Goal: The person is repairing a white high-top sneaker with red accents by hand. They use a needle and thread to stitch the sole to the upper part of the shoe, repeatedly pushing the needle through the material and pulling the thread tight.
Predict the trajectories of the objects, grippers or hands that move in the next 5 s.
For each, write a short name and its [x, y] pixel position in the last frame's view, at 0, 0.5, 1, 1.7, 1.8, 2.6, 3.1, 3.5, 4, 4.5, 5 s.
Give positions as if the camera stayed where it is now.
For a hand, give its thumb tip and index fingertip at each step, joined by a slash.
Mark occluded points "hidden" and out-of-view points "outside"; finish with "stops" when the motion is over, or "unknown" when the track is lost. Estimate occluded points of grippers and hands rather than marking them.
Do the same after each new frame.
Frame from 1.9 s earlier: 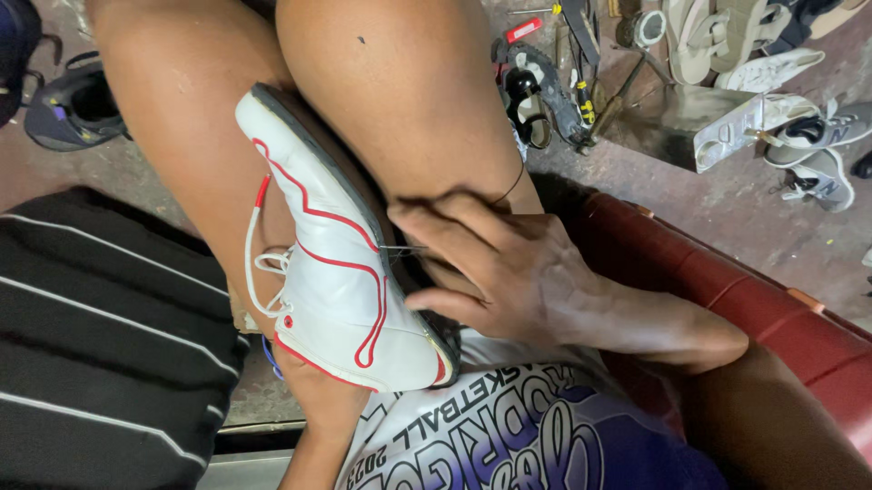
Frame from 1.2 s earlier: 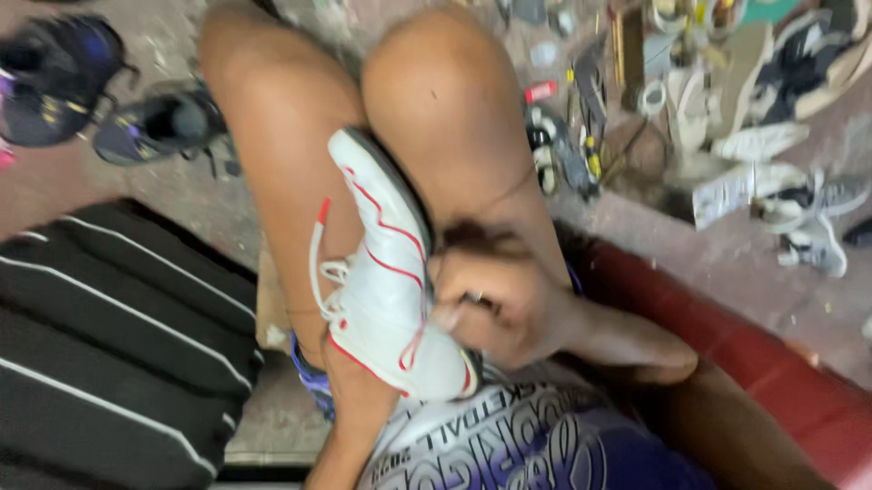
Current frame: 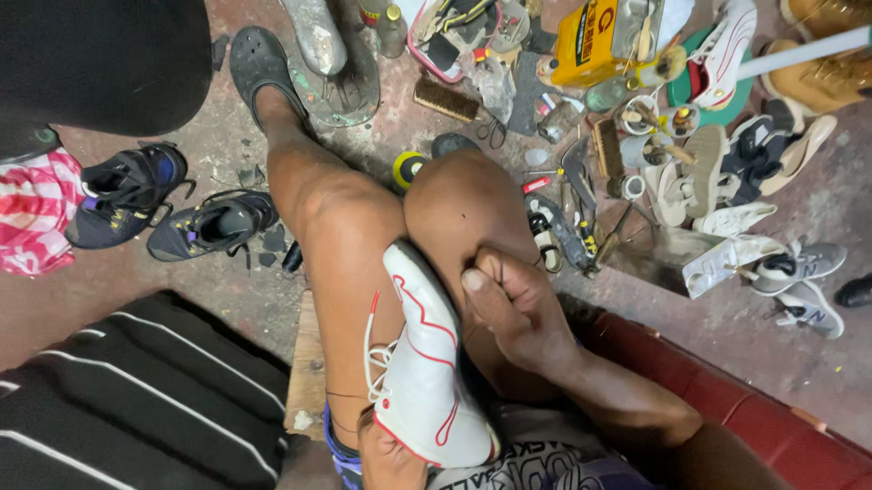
white sneaker with red accents: [426, 362] [418, 349] [403, 359] [411, 352] [410, 349] [403, 335] [408, 337] [412, 352] [428, 356] [426, 351] [416, 359]
stitching awl with wooden handle: [490, 269] [514, 292] [579, 373] [461, 355] [460, 348] [446, 334] [469, 339] [487, 343] [515, 332] [517, 328] [482, 343]
black thread: [488, 261] [491, 242] [530, 284] [519, 274] [519, 274] [519, 274] [519, 274] [519, 274] [534, 269] [533, 264] [511, 270]
left hand: [427, 407]/[426, 375] [443, 420]/[431, 372] [354, 432]/[377, 361] [407, 435]/[395, 363] [425, 434]/[407, 368] [439, 423]/[427, 382] [442, 411]/[426, 363] [359, 433]/[373, 428] [376, 416]/[356, 408] [391, 406]/[374, 403] [379, 430]/[391, 420]
right hand: [472, 278]/[490, 309] [518, 284]/[500, 290] [532, 354]/[516, 336] [489, 366]/[462, 347] [494, 360]/[462, 341] [465, 333]/[441, 326] [442, 333]/[450, 329] [461, 345]/[458, 339] [491, 335]/[490, 331] [490, 330]/[487, 325] [478, 349]/[467, 339]

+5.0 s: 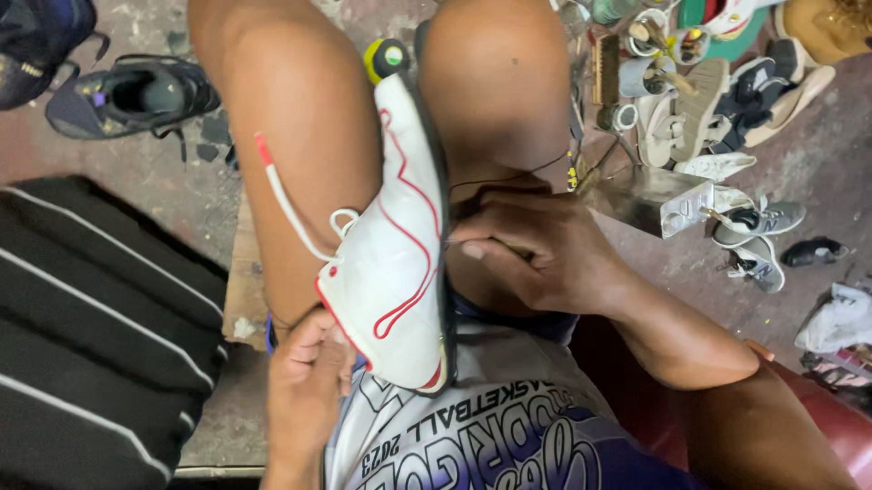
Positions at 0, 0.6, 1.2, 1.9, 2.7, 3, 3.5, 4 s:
white sneaker with red accents: [396, 250] [383, 263] [387, 257] [389, 258] [433, 203] [432, 225] [432, 225] [428, 217]
stitching awl with wooden handle: [477, 241] hidden hidden [457, 244] [511, 255] [470, 311] [447, 282] [523, 288]
black thread: [511, 176] [505, 177] [503, 181] [487, 186] [481, 178] [499, 175] [515, 178] [534, 205]
left hand: [341, 335]/[356, 327] [359, 321]/[355, 279] [369, 325]/[366, 276] [332, 316]/[321, 279] [461, 297]/[455, 271] [407, 279]/[405, 265] [310, 294]/[292, 237] [450, 305]/[447, 222]
right hand: [471, 248]/[460, 235] [478, 256]/[465, 247] [478, 253]/[465, 243] [443, 270]/[487, 238] [495, 275]/[542, 254] [461, 329]/[476, 273] [454, 276]/[456, 261] [478, 310]/[465, 284]

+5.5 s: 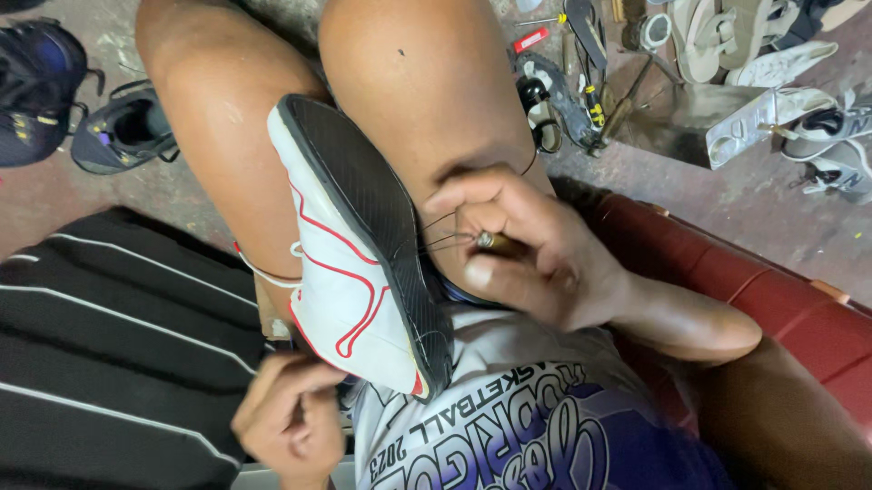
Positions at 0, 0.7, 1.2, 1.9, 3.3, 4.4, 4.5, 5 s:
stitching awl with wooden handle: [490, 241] [440, 248] [433, 247] [435, 240] [413, 260] [382, 268] [390, 260] [390, 246]
black thread: [443, 225] [510, 177] [509, 175] [516, 168] [458, 143] [506, 143] stops
left hand: [320, 372]/[328, 361] [330, 341]/[337, 351] [339, 356]/[323, 346] [352, 317]/[338, 285] [405, 344]/[394, 293] [346, 352]/[348, 276] [359, 345]/[354, 274] [382, 340]/[368, 273]
right hand: [473, 271]/[439, 209] [378, 294]/[385, 206] [381, 296]/[383, 206] [429, 289]/[423, 222] [382, 282]/[390, 265] [446, 278]/[390, 263] [444, 267]/[397, 252] [430, 239]/[388, 235]

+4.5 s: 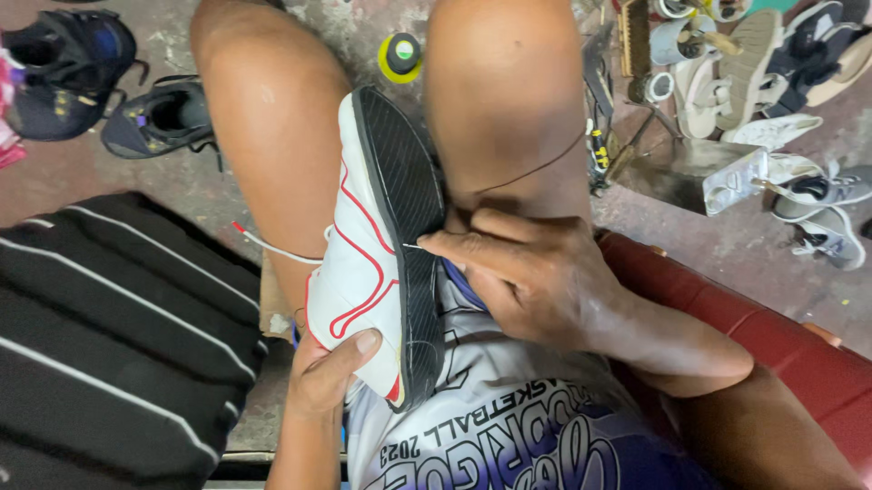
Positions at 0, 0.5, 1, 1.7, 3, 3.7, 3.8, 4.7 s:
white sneaker with red accents: [377, 253] [375, 248] [371, 228] [421, 252] [409, 258] [382, 266] [380, 263] [385, 255]
stitching awl with wooden handle: [422, 248] [422, 236] [474, 239] [539, 242] [542, 244] hidden hidden [440, 238]
black thread: [531, 171] [531, 171] [531, 171] [316, 312] [567, 170] [482, 162] [479, 160] [501, 167]
left hand: [369, 339]/[368, 272] [394, 333]/[387, 268] [401, 319]/[399, 263] [246, 343]/[220, 325] [346, 337]/[361, 331] [356, 315]/[360, 281] stops
right hand: [470, 260]/[431, 240] [459, 235]/[422, 225] [423, 222]/[432, 218] [502, 238]/[506, 232] [505, 238]/[496, 231] [453, 245]/[444, 232] [454, 246]/[445, 232] [433, 260]/[462, 226]

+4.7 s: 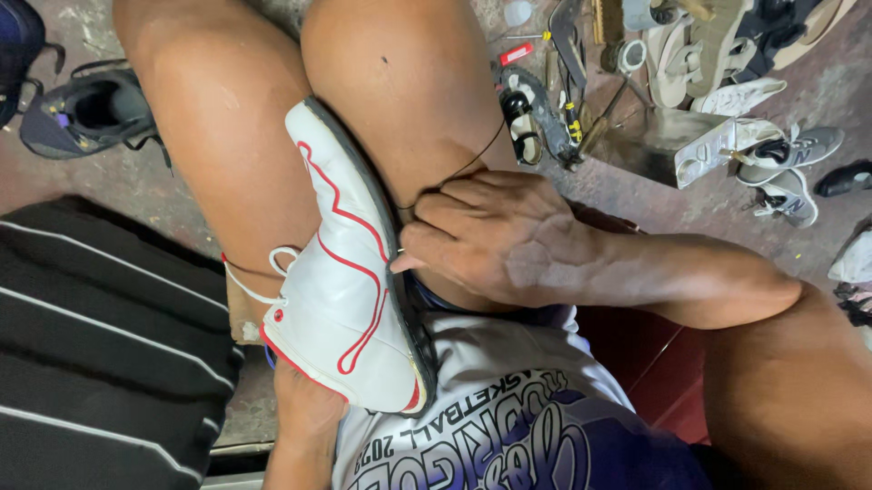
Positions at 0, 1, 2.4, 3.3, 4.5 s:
white sneaker with red accents: [347, 269] [330, 238] [330, 238] [375, 251] [346, 282]
stitching awl with wooden handle: [406, 249] [495, 240] [499, 277] hidden [457, 258]
black thread: [470, 163] [456, 160] [515, 175] [512, 209] [487, 181]
left hand: [331, 326]/[325, 286] [432, 305]/[419, 279] [280, 315]/[245, 256] [433, 314]/[360, 214] [359, 345]/[347, 308]
right hand: [400, 274]/[429, 235] [476, 278]/[537, 228] [447, 296]/[442, 266] unknown

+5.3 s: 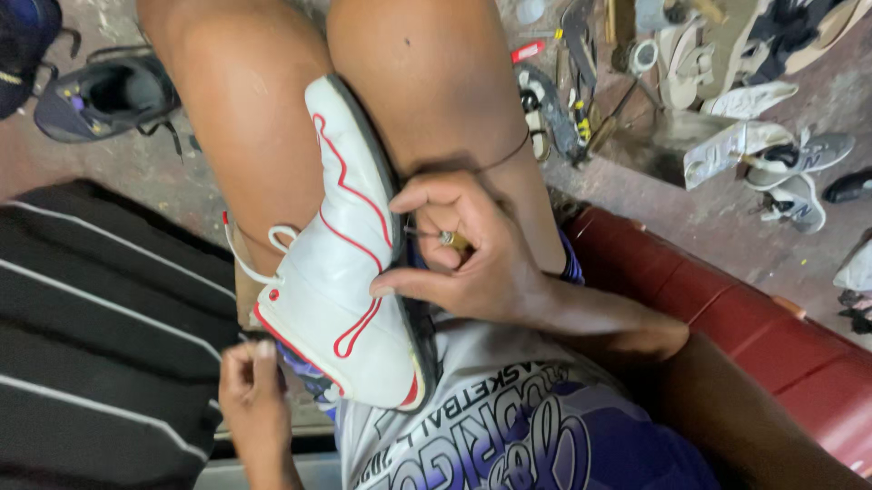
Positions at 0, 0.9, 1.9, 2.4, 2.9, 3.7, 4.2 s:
white sneaker with red accents: [349, 259] [345, 266] [354, 262] [342, 247] [363, 259] [360, 275] [348, 248]
stitching awl with wooden handle: [451, 240] [450, 248] [379, 296] [616, 206] outside [377, 294] [410, 230]
black thread: [504, 161] [505, 150] [475, 125] [499, 156] [518, 181] [517, 189] [517, 189]
left hand: [262, 349]/[260, 370] [324, 312]/[301, 279] [360, 328]/[316, 289] [332, 310]/[333, 250] [274, 325]/[329, 249] [293, 370]/[346, 259] [345, 325]/[348, 249]
right hand: [381, 284]/[401, 203] [440, 259]/[445, 238] [351, 283]/[390, 264] [513, 195]/[501, 199] outside/[832, 133] [422, 307]/[380, 298] [433, 234]/[403, 219]

